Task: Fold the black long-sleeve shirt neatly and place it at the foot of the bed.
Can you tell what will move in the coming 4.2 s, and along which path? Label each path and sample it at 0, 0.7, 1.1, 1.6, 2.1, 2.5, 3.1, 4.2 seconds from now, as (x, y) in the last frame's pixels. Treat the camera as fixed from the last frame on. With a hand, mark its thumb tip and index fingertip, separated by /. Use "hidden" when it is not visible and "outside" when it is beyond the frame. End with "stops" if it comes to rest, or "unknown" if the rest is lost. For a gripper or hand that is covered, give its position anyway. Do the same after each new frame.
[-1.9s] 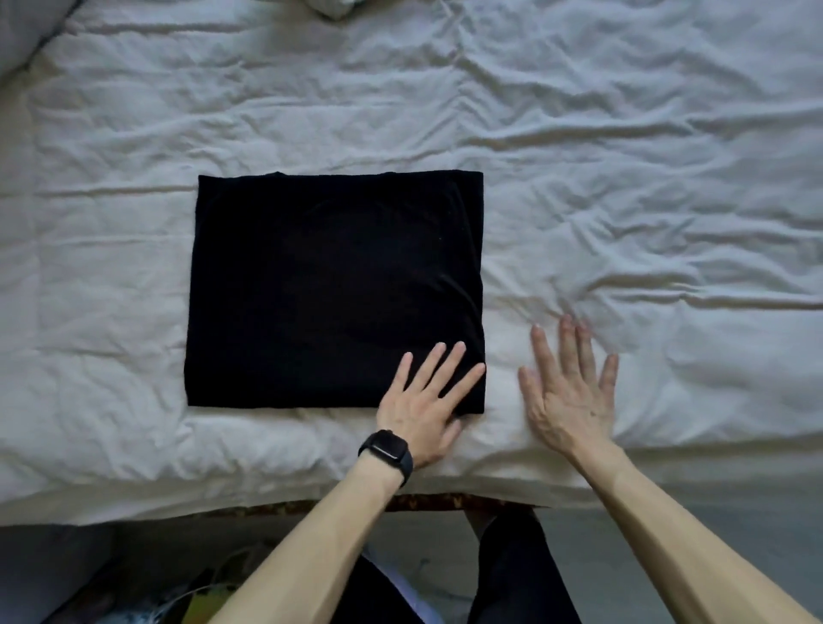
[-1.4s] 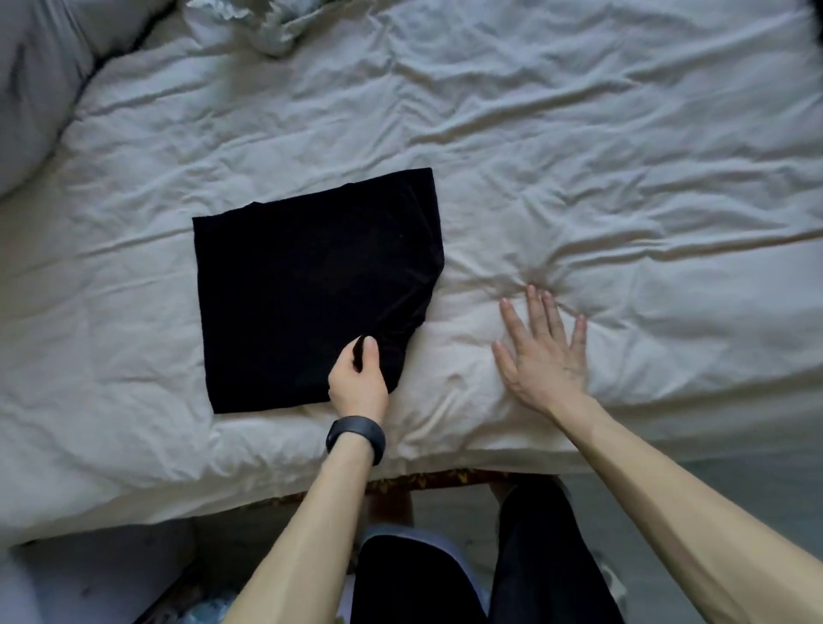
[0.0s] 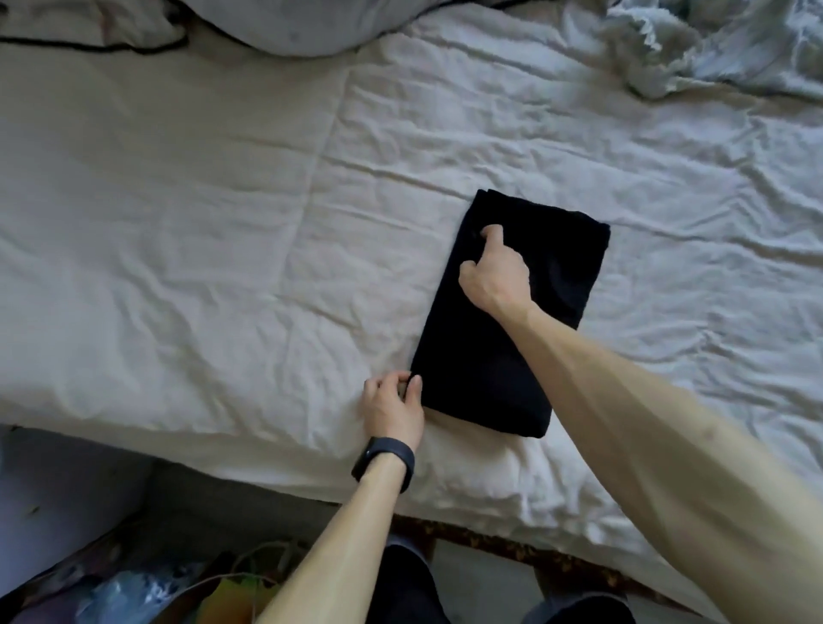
black long-sleeve shirt: (495, 329) (480, 311) (518, 293) (604, 310) (604, 310) (548, 295) (523, 444) (526, 518)
left hand: (412, 375)/(408, 379) (405, 372)/(405, 375) (453, 352)/(426, 324) (591, 290)/(618, 267) (554, 307)/(580, 268) (456, 354)/(415, 317) (417, 441)/(416, 441) (446, 389)/(432, 398)
right hand: (474, 264)/(485, 232) (470, 260)/(470, 234) (493, 411)/(521, 372) (520, 388)/(560, 360) (499, 391)/(533, 352) (534, 394)/(540, 395) (533, 481)/(524, 487) (574, 450)/(568, 481)

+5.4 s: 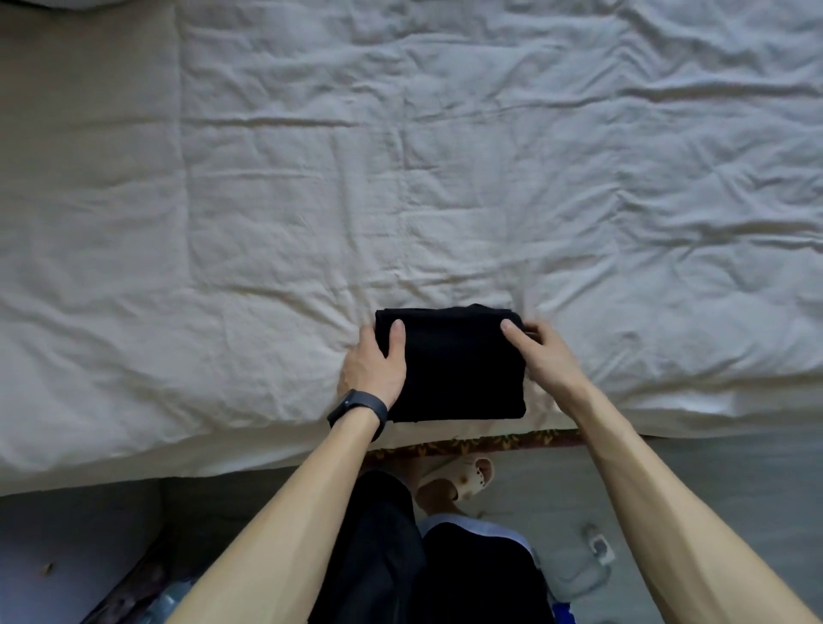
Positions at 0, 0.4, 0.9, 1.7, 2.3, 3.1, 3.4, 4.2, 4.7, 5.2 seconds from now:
black long-sleeve shirt: (453, 364) (452, 375) hidden hidden hidden hidden hidden hidden outside outside

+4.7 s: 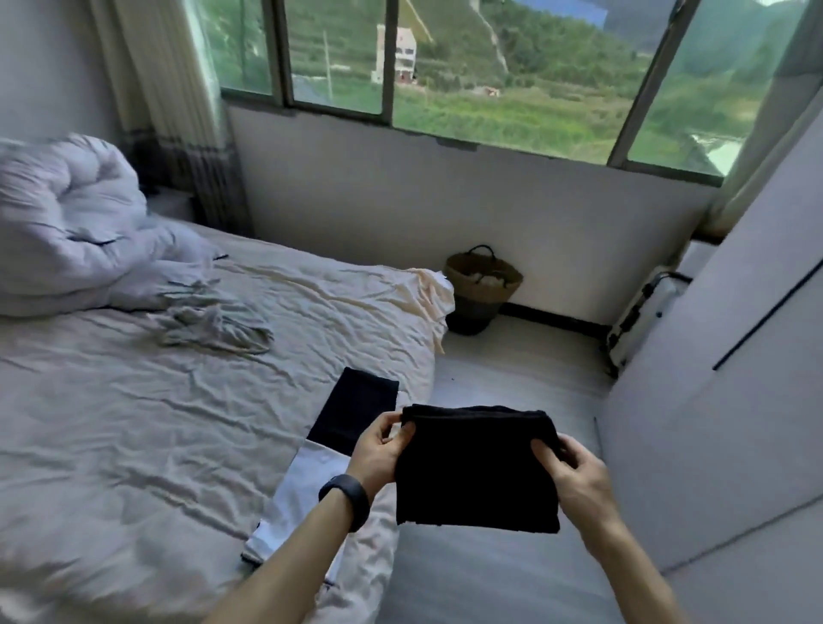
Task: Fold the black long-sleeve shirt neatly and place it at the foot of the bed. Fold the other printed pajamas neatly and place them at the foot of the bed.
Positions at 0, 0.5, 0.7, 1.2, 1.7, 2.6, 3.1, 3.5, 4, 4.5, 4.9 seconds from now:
black long-sleeve shirt: (476, 468) (415, 382) (403, 379) (385, 395) (362, 417) stops
left hand: (412, 426)/(413, 425) (362, 369)/(362, 370) (357, 371)/(356, 373) (345, 399)/(346, 404) (324, 420)/(320, 430) (355, 406)/(331, 402) (356, 412)/(331, 409) (347, 391)/(331, 390) (340, 383)/(323, 378) (290, 371)/(262, 343) (7, 428)/outside
right hand: (535, 443)/(530, 436) (444, 341)/(442, 343) (421, 337)/(420, 338) (380, 352)/(380, 357) (352, 378)/(348, 373) (353, 391)/(341, 382) (355, 401)/(341, 390) (371, 360)/(363, 366) (404, 327)/(389, 325) (398, 328)/(375, 316) (242, 351)/(213, 328)

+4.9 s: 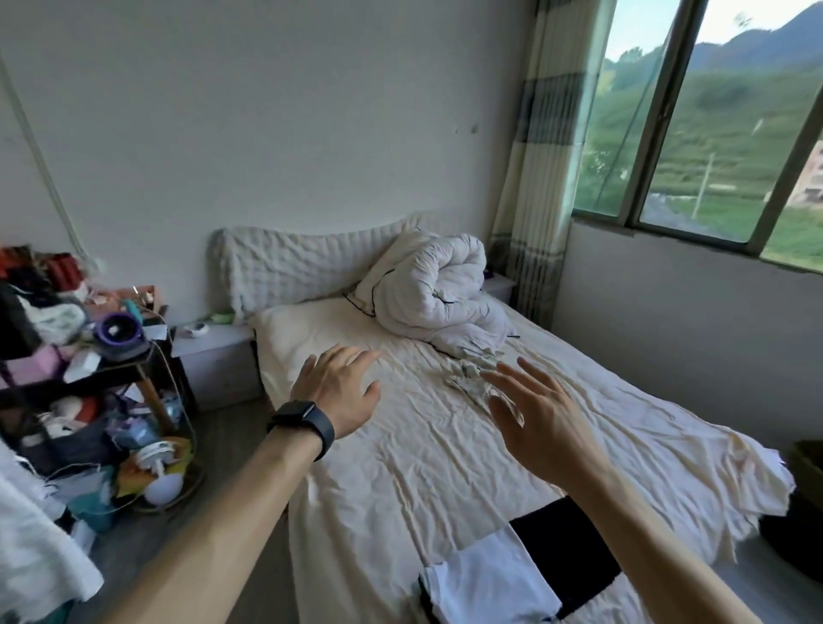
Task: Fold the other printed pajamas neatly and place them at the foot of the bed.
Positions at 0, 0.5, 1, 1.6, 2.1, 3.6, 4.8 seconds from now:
pale printed pajama top: (476, 382) (476, 382) (476, 382) (476, 382) (476, 382) (462, 356) (352, 246)
left hand: (378, 380)/(378, 348) (241, 363)/(255, 334) (286, 325)/(301, 308) (347, 297)/(363, 292) (360, 331)/(374, 332) (439, 352)/(442, 350) (361, 199)/(354, 205)
right hand: (493, 400)/(483, 377) (363, 393)/(371, 373) (351, 357)/(362, 348) (364, 302)/(381, 301) (365, 345)/(377, 348) (433, 408)/(446, 423) (341, 210)/(361, 208)

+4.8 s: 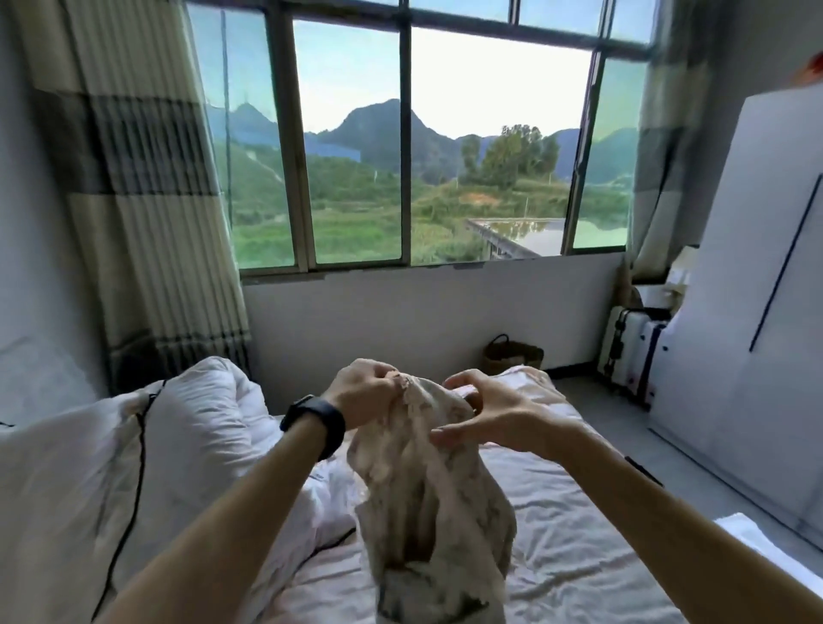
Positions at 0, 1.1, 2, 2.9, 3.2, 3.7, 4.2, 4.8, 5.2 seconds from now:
pale printed pajama top: (431, 502) (442, 577) (449, 615) outside outside (387, 619) outside outside outside
left hand: (403, 378)/(399, 405) (318, 476)/(339, 483) (341, 485)/(345, 500) (345, 475)/(321, 500) (336, 480)/(339, 491) (348, 444)/(302, 457) (312, 585)/(294, 582) (285, 617)/outside outside
right hand: (436, 437)/(444, 394) (480, 425)/(472, 436) (492, 486)/(505, 512) (486, 533)/(486, 530) (477, 540)/(495, 532) (467, 568)/(478, 563) (481, 517)/(489, 518) (522, 566)/(562, 557) (575, 611)/(609, 614)

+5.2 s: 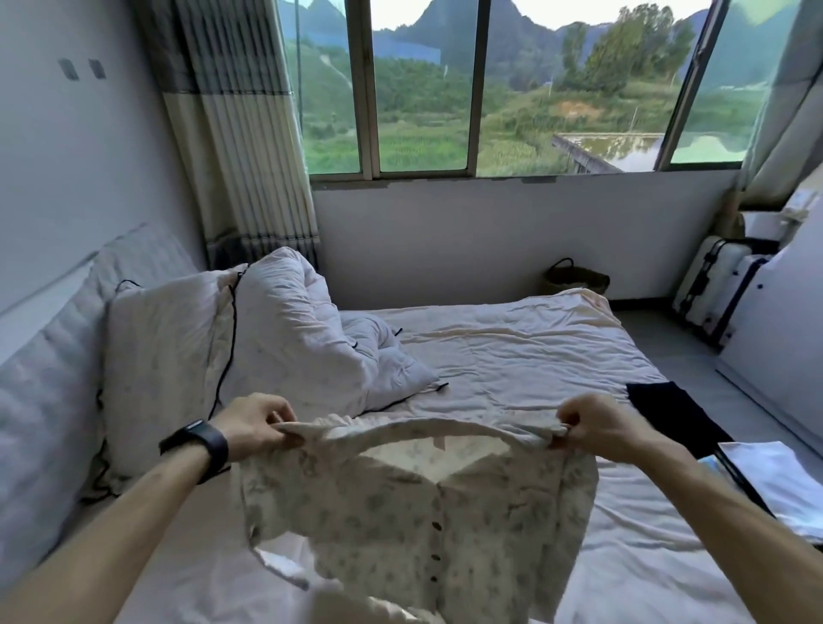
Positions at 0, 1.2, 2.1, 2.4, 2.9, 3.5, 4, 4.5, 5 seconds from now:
pale printed pajama top: (435, 521) outside (417, 515) (419, 556) (416, 558) (417, 589) (416, 575) (424, 535) (450, 522)
left hand: (302, 443)/(293, 435) (277, 579)/(281, 593) (324, 413)/(317, 416) (369, 524)/(362, 505) outside outside outside/(424, 596) (474, 536)/(470, 511) (500, 488)/(486, 482)
right hand: (549, 439)/(573, 440) (680, 580)/(680, 588) (480, 405)/(486, 409) (463, 520)/(473, 503) outside outside (550, 616)/(579, 616) (596, 494)/(593, 494) (635, 517)/(635, 504)

